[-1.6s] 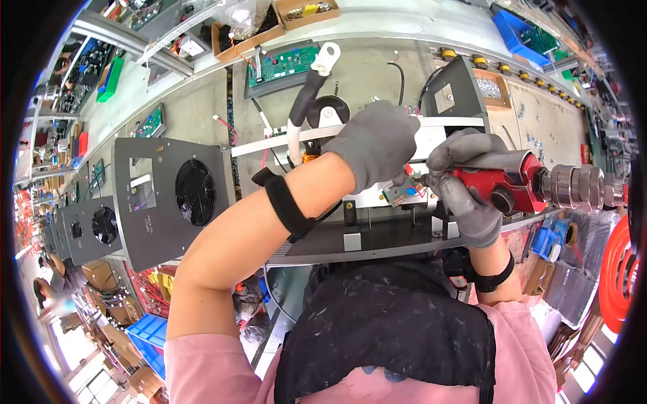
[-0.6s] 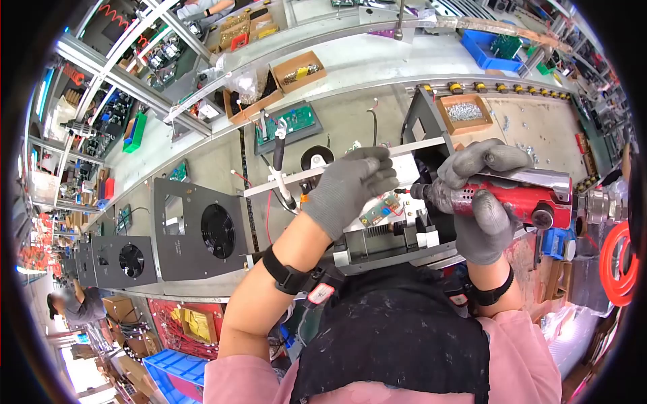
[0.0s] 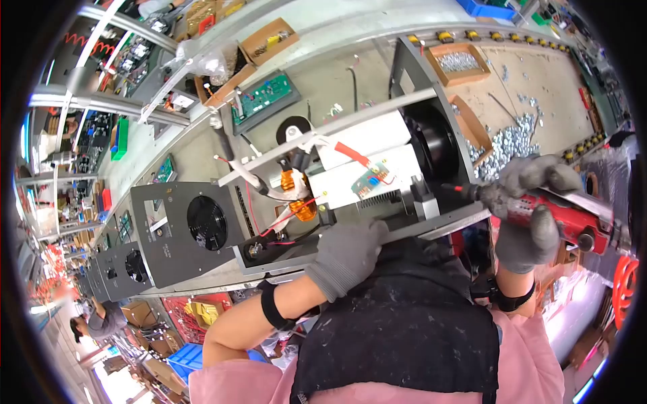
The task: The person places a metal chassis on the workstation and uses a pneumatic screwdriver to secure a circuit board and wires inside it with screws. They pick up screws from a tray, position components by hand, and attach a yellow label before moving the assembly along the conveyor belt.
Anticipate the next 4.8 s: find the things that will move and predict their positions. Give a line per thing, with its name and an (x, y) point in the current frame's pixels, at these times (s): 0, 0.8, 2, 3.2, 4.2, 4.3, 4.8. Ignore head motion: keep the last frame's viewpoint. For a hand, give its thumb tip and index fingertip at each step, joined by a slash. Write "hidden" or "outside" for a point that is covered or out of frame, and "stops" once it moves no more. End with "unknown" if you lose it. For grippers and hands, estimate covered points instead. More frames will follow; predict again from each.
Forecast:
red pneumatic screwdriver: (546, 214) (578, 226) (413, 158) (533, 218) (506, 147) (507, 131) (544, 131)
open grey metal chassis: (354, 182) (364, 127) (291, 115) (371, 140) (381, 141) stops
left hand: (377, 247)/(381, 229) (387, 175)/(381, 158) (240, 48)/(256, 53) (415, 198)/(405, 183) (375, 141)/(395, 174) (375, 137)/(394, 169) (349, 155)/(329, 152)
right hand: (543, 219)/(557, 166) (585, 238)/(598, 203) (399, 155)/(400, 149) (539, 212)/(537, 190) (509, 198)/(517, 114) (517, 177)/(512, 92) (557, 170)/(554, 83)

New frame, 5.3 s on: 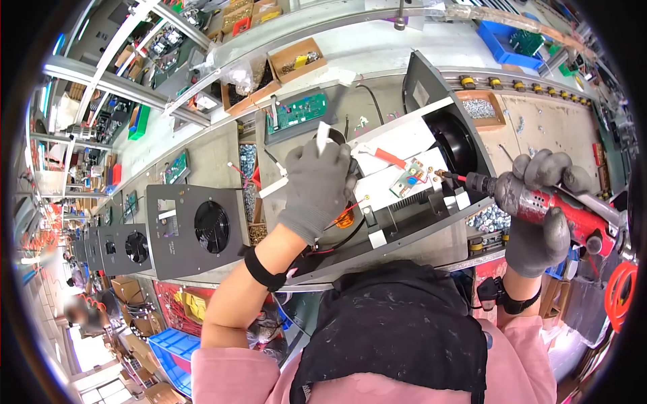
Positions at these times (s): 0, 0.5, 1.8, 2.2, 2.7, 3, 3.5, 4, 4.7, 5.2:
red pneumatic screwdriver: (546, 205) (553, 199) (499, 172) (483, 158) (488, 158) (488, 158) (489, 160) (486, 162) (446, 157) (453, 155)
thick white cable with black sleeve and lug: (332, 111) (356, 99) (333, 101) (368, 126) (403, 156) (395, 161) (399, 162) hidden hidden hidden
left hand: (350, 176)/(345, 151) (369, 183)/(350, 164) (334, 104)/(335, 93) (383, 165)/(396, 161) (384, 166)/(397, 159) (388, 179)/(396, 173) (394, 180)/(405, 174) (394, 180)/(405, 172) (394, 185)/(401, 174) (393, 172)/(398, 137)
right hand: (555, 230)/(567, 175) (565, 214)/(569, 161) (524, 169)/(518, 147) (508, 152)/(500, 134) (513, 156)/(507, 136) (512, 154)/(505, 139) (512, 155)/(503, 140) (483, 169)/(484, 139) (409, 165)/(411, 147) (421, 163)/(426, 141)

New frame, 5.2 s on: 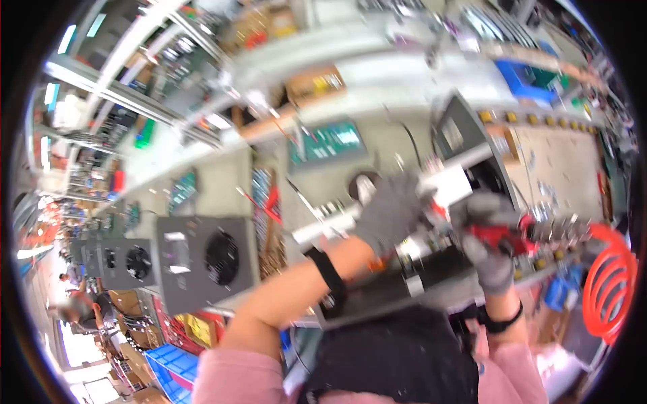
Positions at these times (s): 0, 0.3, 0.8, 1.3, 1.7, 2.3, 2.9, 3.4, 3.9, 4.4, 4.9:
red pneumatic screwdriver: (497, 234) (481, 244) (492, 243) (502, 242) (492, 240) (504, 240) (526, 223) (525, 207) (550, 204) (554, 199) (557, 202)
thick white cable with black sleeve and lug: hidden hidden hidden hidden hidden hidden (431, 222) (434, 223) (456, 219) hidden hidden
left hand: (423, 226)/(430, 190) (423, 226)/(436, 191) (417, 233)/(428, 204) (422, 227)/(413, 210) (433, 220)/(439, 200) (424, 232)/(445, 201) (427, 231)/(443, 202) (431, 229)/(445, 200) (311, 189)/(308, 171) (296, 207)/(299, 202) (281, 204)/(283, 200)
right hand: (466, 239)/(474, 218) (448, 242)/(455, 235) (454, 252)/(467, 225) (465, 247)/(482, 213) (462, 243)/(477, 220) (471, 244)/(479, 224) (493, 218)/(505, 194) (490, 209)/(494, 198) (533, 199)/(533, 175) (538, 193)/(547, 171) (541, 197)/(550, 178)

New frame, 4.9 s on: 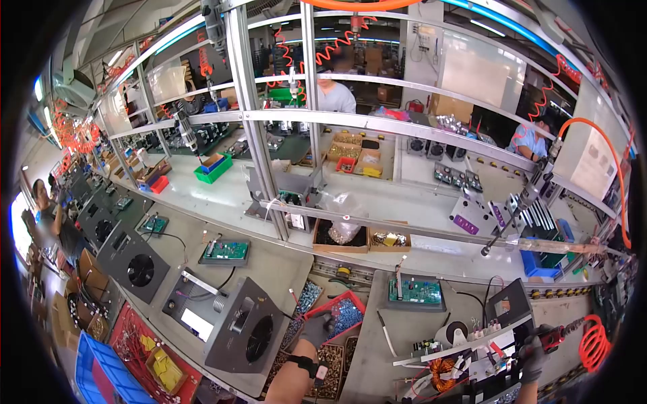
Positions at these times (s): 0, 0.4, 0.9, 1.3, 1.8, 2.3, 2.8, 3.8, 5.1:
red pneumatic screwdriver: (546, 340) (564, 339) outside outside outside outside outside (537, 371) (569, 316)
yellow rectangular label: hidden hidden hidden hidden hidden hidden hidden outside (514, 341)
left hand: (330, 318)/(332, 316) (393, 343)/(399, 342) (442, 363)/(448, 366) (427, 378)/(435, 380) (406, 389)/(417, 393) outside (161, 370)/(161, 372) outside (513, 350)/(506, 341)
right hand: (536, 339)/(543, 327) (555, 336)/(563, 318) outside/(515, 388) outside outside outside (508, 397)/(506, 368) (555, 366)/(561, 333) (559, 318)/(563, 306)

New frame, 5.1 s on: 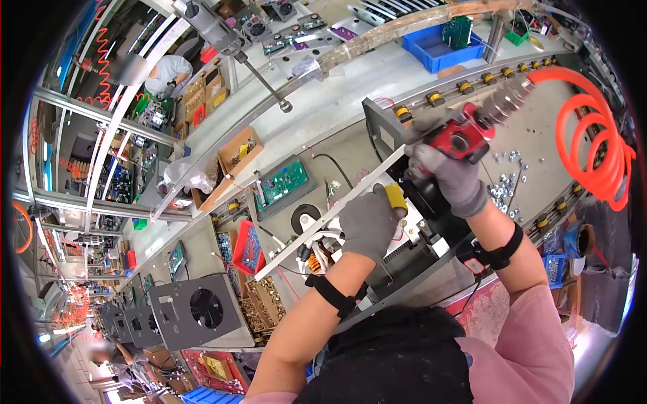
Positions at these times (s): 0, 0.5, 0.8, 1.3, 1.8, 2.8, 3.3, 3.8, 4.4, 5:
red pneumatic screwdriver: (457, 137) (411, 141) (397, 147) (489, 190) (488, 226) (471, 188) (452, 189) (435, 231) (412, 206) (411, 192)
open grey metal chassis: (369, 242) (369, 242) (369, 242) (369, 242) (369, 242) (369, 242) (369, 242) (369, 242) (368, 258) (363, 261)
yellow rectangular label: (396, 198) (402, 194) (406, 191) (410, 190) (411, 190) (402, 192) (397, 194) (393, 194) (392, 200) (394, 200)
left hand: (402, 213)/(379, 203) (406, 205)/(382, 202) (409, 205)/(388, 200) (384, 199)/(384, 187) (385, 199)/(389, 190) (369, 202)/(373, 212) (368, 204)/(372, 211) (381, 290)/(377, 283) (389, 318)/(383, 313) (343, 236)/(357, 234)
right hand: (421, 153)/(422, 123) (384, 162)/(381, 137) (374, 169)/(370, 147) (455, 199)/(465, 146) (476, 239)/(488, 174) (442, 191)/(445, 156) (422, 196)/(424, 162) (401, 226)/(406, 202) (383, 213)/(383, 194) (381, 203)/(380, 190)

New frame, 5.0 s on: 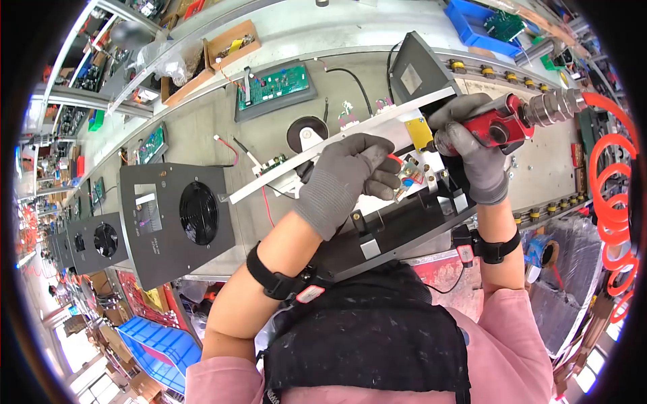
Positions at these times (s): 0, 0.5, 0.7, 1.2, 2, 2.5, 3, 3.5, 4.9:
red pneumatic screwdriver: (487, 127) (546, 167) (544, 173) (549, 179) (560, 187) (521, 121) (482, 90) (475, 70) (539, 175)
open grey metal chassis: (366, 197) (366, 197) (366, 197) (366, 197) (366, 197) (366, 197) (356, 177) (350, 176) (353, 168)
left hand: (382, 148)/(391, 152) (400, 122)/(402, 149) (404, 125)/(405, 155) (411, 117)/(408, 161) (414, 121)/(419, 151) (317, 171)/(310, 166) (240, 170)/(242, 154) (237, 164)/(240, 149) (376, 129)/(386, 137)
right hand: (449, 125)/(453, 112) (536, 179)/(537, 127) (531, 183)/(535, 129) (530, 183)/(537, 138) (538, 186)/(546, 150) (482, 113)/(496, 86) (443, 90)/(449, 65) (439, 74)/(444, 48) (537, 186)/(552, 115)

